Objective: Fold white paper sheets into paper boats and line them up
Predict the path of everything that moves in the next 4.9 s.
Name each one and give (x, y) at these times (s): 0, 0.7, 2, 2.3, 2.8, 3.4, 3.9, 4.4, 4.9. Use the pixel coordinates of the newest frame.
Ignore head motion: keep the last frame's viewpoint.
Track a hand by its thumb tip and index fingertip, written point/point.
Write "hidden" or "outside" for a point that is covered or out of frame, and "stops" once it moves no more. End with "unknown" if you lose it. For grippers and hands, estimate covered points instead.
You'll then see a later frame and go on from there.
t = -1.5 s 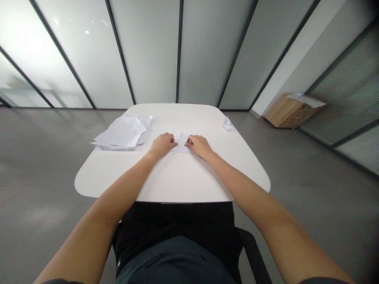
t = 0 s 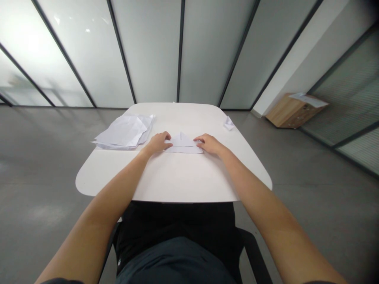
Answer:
left hand: (170, 145)/(170, 139) (170, 146)/(171, 138) (167, 142)/(173, 142) (168, 146)/(178, 144) (172, 146)/(177, 145) (171, 141)/(172, 135) (170, 141)/(174, 134) (168, 143)/(176, 143) (181, 141)/(177, 142)
right hand: (197, 145)/(193, 141) (196, 145)/(192, 140) (197, 141)/(192, 141) (196, 144)/(190, 144) (193, 144)/(189, 144) (192, 142)/(191, 137) (195, 142)/(193, 137) (198, 142)/(193, 135) (186, 141)/(186, 142)

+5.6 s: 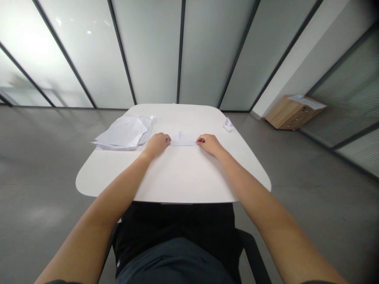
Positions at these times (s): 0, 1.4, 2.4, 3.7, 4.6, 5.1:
white paper sheet being folded into a boat: (182, 140) (184, 135) (181, 138) (181, 138) (183, 133) (179, 132)
left hand: (169, 143)/(170, 141) (178, 137)/(180, 136) (180, 139)/(179, 134) (172, 129)/(177, 133) (181, 139)/(176, 131) (180, 140)/(174, 131)
right hand: (198, 143)/(196, 143) (187, 138)/(197, 123) (184, 140)/(182, 135) (189, 138)/(184, 133) (191, 139)/(191, 124) (189, 139)/(187, 127)

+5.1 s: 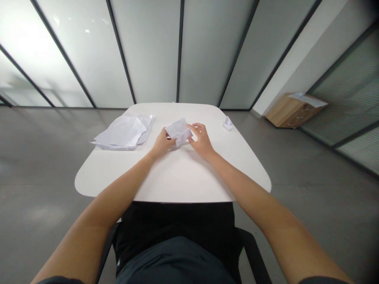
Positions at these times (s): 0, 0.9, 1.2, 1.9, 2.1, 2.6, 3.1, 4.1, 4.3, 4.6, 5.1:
white paper sheet being folded into a boat: (179, 132) (178, 132) (181, 134) (179, 133) (179, 135) (185, 138) (184, 146) (183, 148) (183, 149) (182, 150) (182, 153)
left hand: (179, 139)/(173, 131) (180, 141)/(175, 130) (182, 143)/(183, 138) (180, 135)/(177, 139) (180, 133)/(178, 134) (179, 134)/(177, 131) (184, 138)/(184, 136) (183, 138)/(181, 140) stops
right hand: (188, 139)/(186, 127) (184, 143)/(183, 143) (183, 142)/(182, 138) (183, 145)/(179, 139) (185, 141)/(180, 140) (188, 135)/(188, 129) (186, 139)/(186, 132) (185, 141)/(185, 141) (188, 139)/(189, 141) (189, 139)/(191, 141) (185, 143)/(183, 143)

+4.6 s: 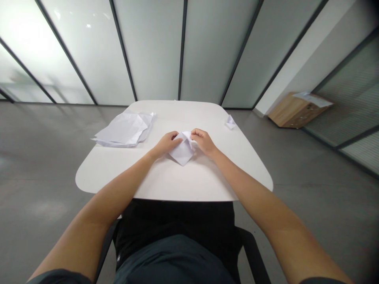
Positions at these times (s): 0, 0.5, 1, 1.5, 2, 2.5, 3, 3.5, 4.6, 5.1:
left hand: (183, 140)/(181, 141) (182, 141)/(183, 140) (184, 136)/(185, 138) (178, 139)/(180, 134) (175, 142)/(179, 143) (172, 144)/(176, 143) (171, 141)/(173, 134) (168, 142)/(170, 142) (176, 147)/(178, 145) (176, 147)/(178, 147)
right hand: (190, 137)/(192, 139) (186, 141)/(184, 141) (186, 140)/(182, 138) (186, 141)/(182, 140) (186, 143)/(180, 143) (189, 145)/(184, 142) (190, 143)/(188, 140) (192, 143)/(191, 143) (192, 145)/(185, 146) (190, 146)/(183, 148)

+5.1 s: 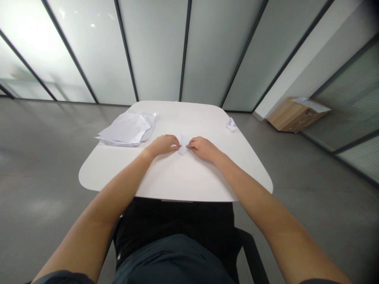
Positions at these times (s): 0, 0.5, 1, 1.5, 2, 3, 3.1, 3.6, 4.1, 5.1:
white paper sheet being folded into a boat: (183, 145) (183, 145) (184, 144) (183, 141) (186, 136) (184, 145) stops
left hand: (178, 148)/(180, 148) (178, 152)/(178, 146) (179, 145)/(178, 145) (177, 144)/(177, 145) (179, 137)/(177, 139) (173, 143)/(175, 142) (174, 143)/(175, 142) (170, 144)/(179, 143) (179, 146)/(177, 147) (184, 150)/(182, 147)
right hand: (192, 148)/(185, 148) (189, 149)/(185, 147) (188, 150)/(185, 146) (189, 143)/(188, 145) (193, 139)/(192, 139) (194, 144)/(191, 143) (194, 144)/(192, 144) (197, 146)/(192, 147) (192, 146)/(192, 148) (186, 146)/(184, 143)

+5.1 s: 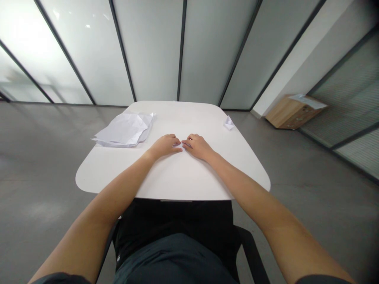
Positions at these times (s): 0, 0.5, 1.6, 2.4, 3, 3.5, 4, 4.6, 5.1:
white paper sheet being folded into a boat: (182, 147) (181, 147) (182, 145) (184, 144) (184, 139) stops
left hand: (181, 150)/(180, 146) (182, 150)/(177, 149) (179, 147)/(182, 140) (181, 143)/(181, 146) (185, 145)/(185, 135) (181, 145)/(182, 131) (181, 142)/(182, 132) stops
right hand: (184, 145)/(181, 143) (183, 149)/(182, 144) (187, 146)/(186, 141) (188, 140)/(190, 128) (183, 138)/(184, 135) (185, 141)/(183, 134) (183, 141)/(181, 133) (187, 140)/(184, 132) (187, 137)/(183, 134)

